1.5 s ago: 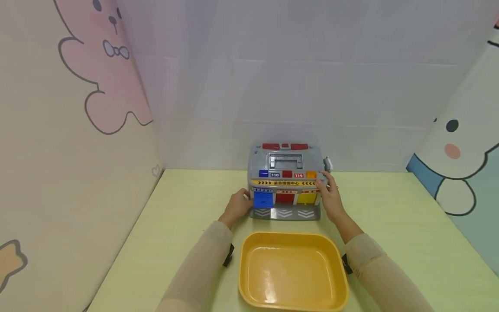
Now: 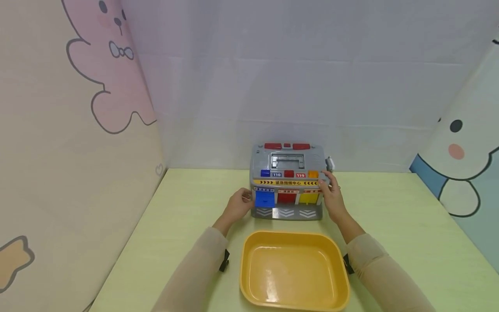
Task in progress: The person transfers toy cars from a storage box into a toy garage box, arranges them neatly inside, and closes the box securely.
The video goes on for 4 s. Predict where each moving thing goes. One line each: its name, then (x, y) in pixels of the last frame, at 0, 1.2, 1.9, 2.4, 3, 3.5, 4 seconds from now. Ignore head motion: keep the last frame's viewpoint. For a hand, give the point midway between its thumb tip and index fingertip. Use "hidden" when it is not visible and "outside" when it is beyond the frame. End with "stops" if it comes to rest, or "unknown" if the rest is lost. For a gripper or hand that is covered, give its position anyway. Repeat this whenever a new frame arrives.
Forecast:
left hand: (252, 197) (258, 184) stops

